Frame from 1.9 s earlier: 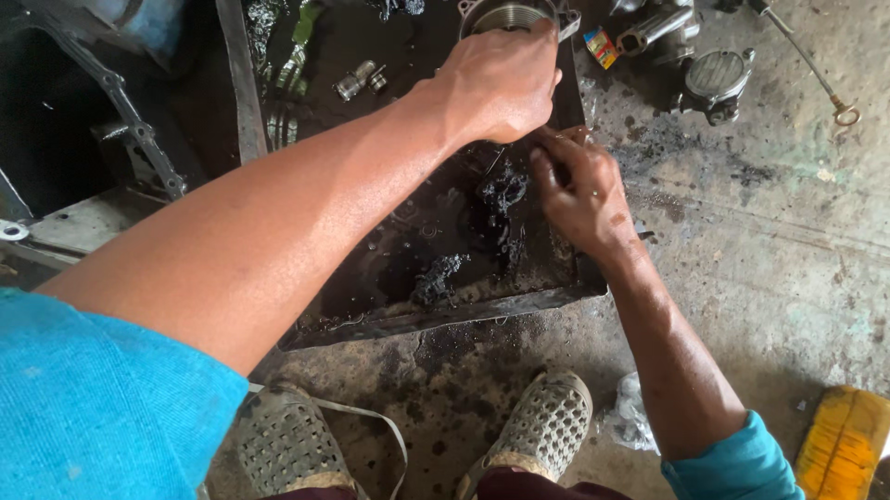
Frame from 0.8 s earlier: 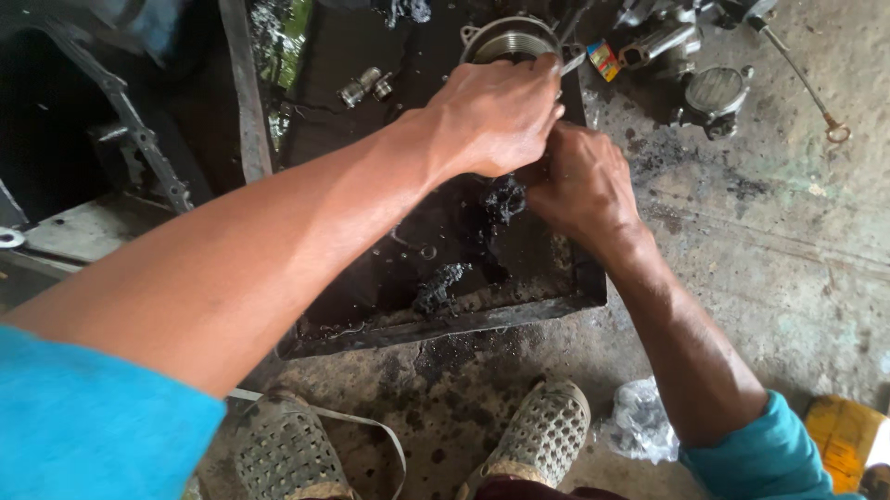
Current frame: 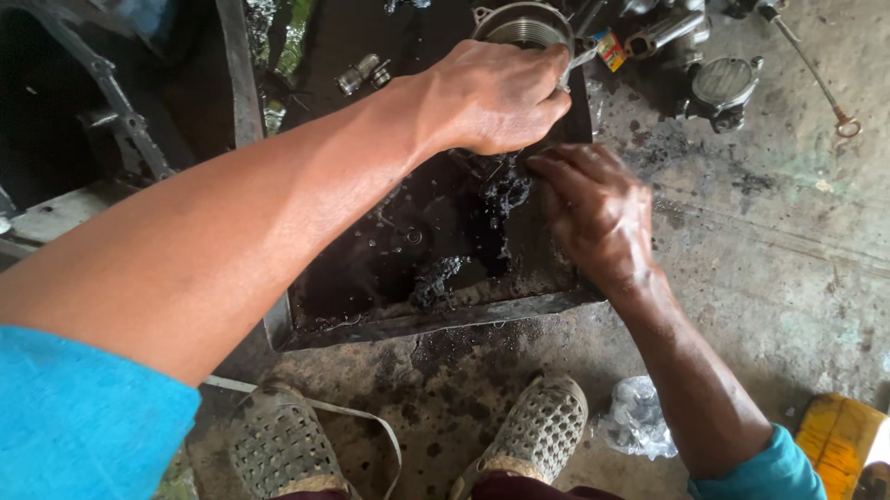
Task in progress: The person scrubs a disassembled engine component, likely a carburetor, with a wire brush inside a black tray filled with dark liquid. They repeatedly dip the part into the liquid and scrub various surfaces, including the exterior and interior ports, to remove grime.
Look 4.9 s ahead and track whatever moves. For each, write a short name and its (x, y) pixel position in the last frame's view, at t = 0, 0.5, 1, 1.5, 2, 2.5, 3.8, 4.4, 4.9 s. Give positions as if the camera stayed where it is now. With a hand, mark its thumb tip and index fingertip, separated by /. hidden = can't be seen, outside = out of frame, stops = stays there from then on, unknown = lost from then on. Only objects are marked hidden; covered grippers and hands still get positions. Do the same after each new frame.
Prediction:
metal engine housing with attached pipe: (517, 72) (528, 74) (524, 69) (517, 80) (510, 78) (507, 77) (509, 77) (502, 81) (500, 82)
left hand: (546, 109)/(538, 91) (566, 99)/(544, 72) (545, 114)/(546, 82) (543, 126)/(543, 89) (547, 107)/(529, 82) (549, 106)/(534, 71) (539, 111)/(522, 83) (534, 114)/(522, 85) (540, 111)/(523, 82)
right hand: (549, 178)/(538, 158) (546, 180)/(534, 160) (543, 188)/(524, 156) (535, 191)/(525, 167) (549, 153)/(546, 143) (537, 161)/(538, 159) (536, 181)/(536, 164) (537, 198)/(521, 166) (532, 194)/(520, 175)

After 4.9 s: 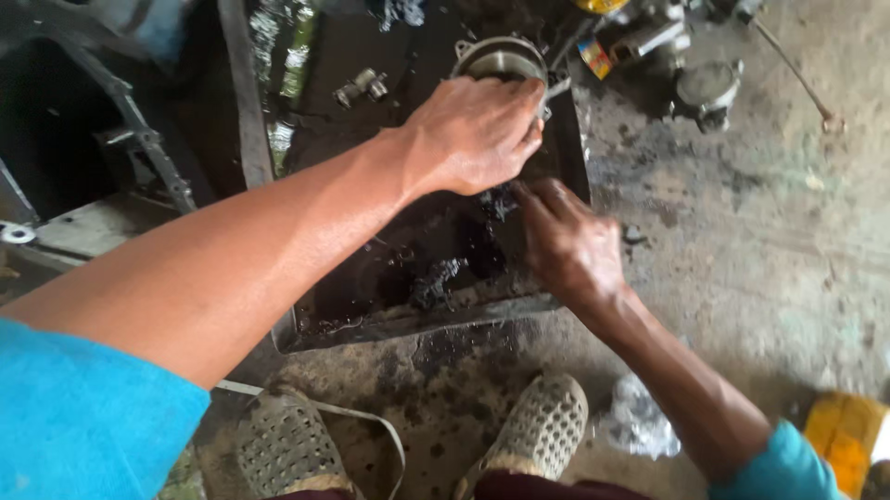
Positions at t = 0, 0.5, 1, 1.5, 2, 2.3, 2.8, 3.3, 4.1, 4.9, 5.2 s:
metal engine housing with attached pipe: (498, 103) (505, 102) (504, 102) (499, 104) (498, 103) (508, 102) (504, 102) (489, 97) (463, 96) (429, 97) (428, 97)
dark scouring wad: (501, 203) (510, 202) (506, 204) (508, 205) (510, 202) (514, 204) (511, 205) (504, 193) (511, 224) (499, 214) (506, 217)
left hand: (536, 130)/(520, 102) (542, 128)/(524, 101) (541, 128)/(524, 109) (538, 132)/(521, 108) (539, 136)/(521, 113) (537, 136)/(520, 112) (537, 134)/(519, 110) (523, 132)/(506, 109) (450, 65)/(444, 82) (422, 74)/(417, 100) (445, 105)/(436, 94)
right hand: (530, 209)/(519, 190) (529, 186)/(537, 181) (524, 189)/(530, 184) (523, 187)/(530, 176) (518, 182)/(524, 171) (516, 180)/(525, 176) (525, 186)/(529, 179) (516, 208)/(530, 214) (522, 224)/(512, 195) (514, 221)/(511, 173) (526, 217)/(511, 182)

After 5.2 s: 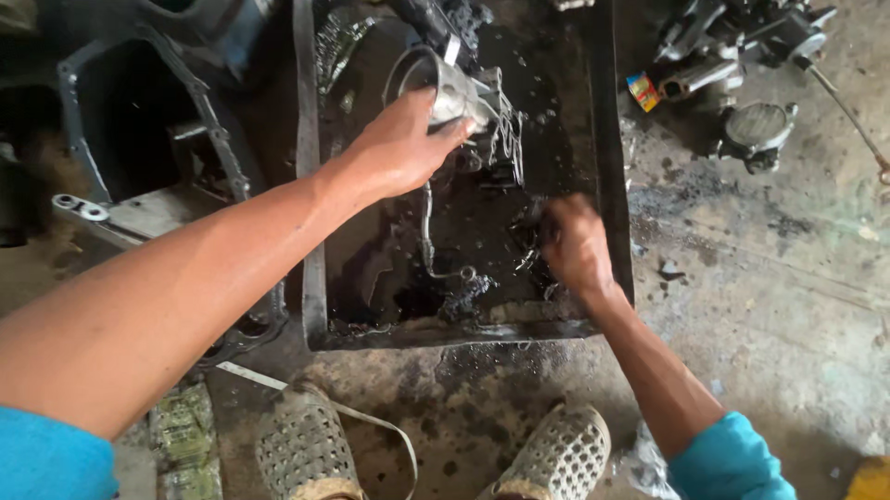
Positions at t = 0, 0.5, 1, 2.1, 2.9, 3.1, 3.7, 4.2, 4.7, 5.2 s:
metal engine housing with attached pipe: (459, 111) (441, 105) (449, 122) (501, 133) (489, 136) (480, 143) (474, 151) (473, 154) (479, 155) (471, 149)
dark scouring wad: (533, 232) (490, 154) (512, 199) (558, 149) (531, 179) (544, 218) (538, 206) (531, 229) (489, 241) (535, 253)
left hand: (474, 119)/(467, 108) (455, 117)/(447, 113) (431, 102)/(432, 118) (529, 130)/(478, 27) (510, 158)/(468, 41) (501, 164)/(470, 52) (510, 147)/(483, 64) (513, 137)/(478, 54) (514, 137)/(471, 43) (503, 130)/(454, 42)
right hand: (553, 234)/(540, 197) (492, 191)/(485, 153) (514, 243)/(513, 211) (567, 180)/(560, 141) (544, 219)/(532, 185) (546, 224)/(536, 200) (545, 194)/(541, 172) (541, 240)/(542, 213) (508, 250)/(503, 234) (534, 249)/(537, 241)

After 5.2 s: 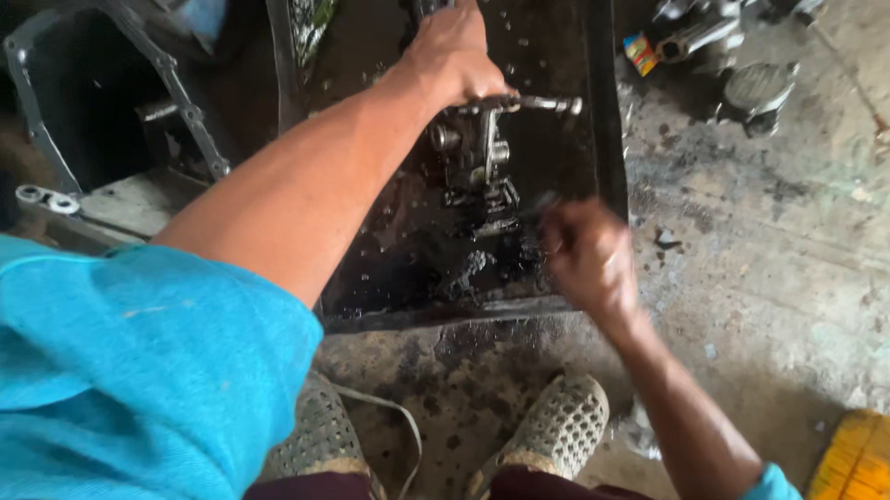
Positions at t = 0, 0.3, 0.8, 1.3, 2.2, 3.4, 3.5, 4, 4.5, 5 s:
dark scouring wad: (540, 222) (547, 151) (547, 151) (547, 151) (547, 151) hidden hidden hidden hidden hidden
small wire brush: hidden hidden (556, 245) (587, 223) (559, 178) (541, 169) (540, 166) (534, 171) (540, 167) (541, 163)
left hand: (504, 98)/(453, 4) (494, 85)/(447, 11) (490, 75)/(446, 30) (490, 82)/(450, 45) (492, 80)/(459, 62) (498, 75)/(462, 52) (501, 71)/(465, 47) (499, 69)/(460, 47) (493, 74)/(458, 61) (497, 74)/(465, 64)
right hand: (541, 217)/(542, 210) (544, 233)/(540, 199) (552, 253)/(553, 245) (581, 241)/(597, 218) (563, 173)/(557, 169) (530, 181)/(545, 179) (526, 183)/(539, 180) (518, 181)/(537, 178) (526, 182)/(536, 177) (526, 182)/(535, 178)

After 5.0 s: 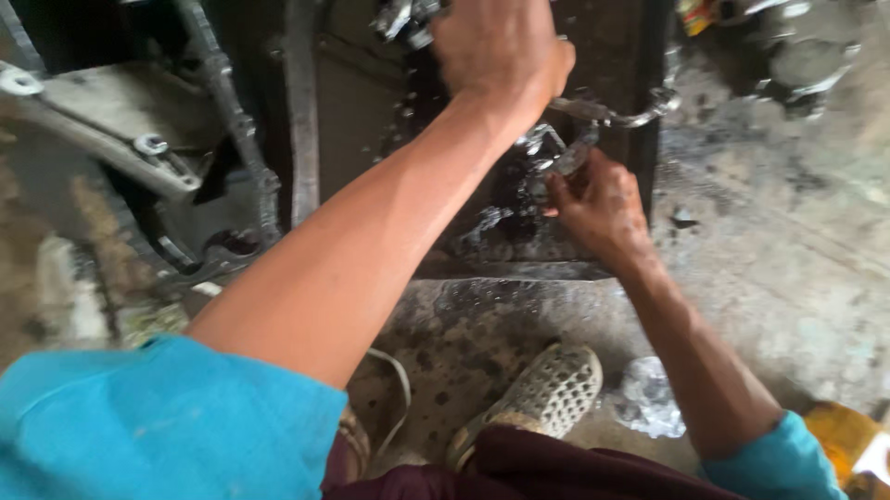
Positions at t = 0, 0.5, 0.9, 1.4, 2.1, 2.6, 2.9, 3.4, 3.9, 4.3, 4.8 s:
metal engine housing with attached pipe: (508, 81) (508, 84) (492, 82) (494, 96) (494, 84) (499, 84) (498, 82) (492, 82) (486, 80) (492, 81) (498, 77)
small wire brush: (570, 156) (574, 173) (548, 148) (549, 187) (566, 146) (540, 154) (535, 162) (520, 156) (516, 149) (518, 153) (548, 145)
left hand: (545, 53)/(512, 35) (550, 54)/(515, 23) (542, 48)/(501, 7) (544, 55)/outside (531, 50)/(504, 13) (550, 55)/(520, 35) (553, 55)/(530, 43) (539, 55)/(514, 46) (547, 57)/(515, 47) (540, 65)/(517, 29) (542, 50)/(522, 22)
right hand: (551, 174)/(560, 170) (560, 170)/(561, 170) (538, 167)/(548, 165) (557, 179)/(553, 181) (546, 158)/(551, 156) (543, 168)/(538, 153) (547, 176)/(538, 164) (531, 172)/(522, 159) (521, 168)/(518, 156) (526, 174)/(522, 159) (553, 148)/(553, 131)

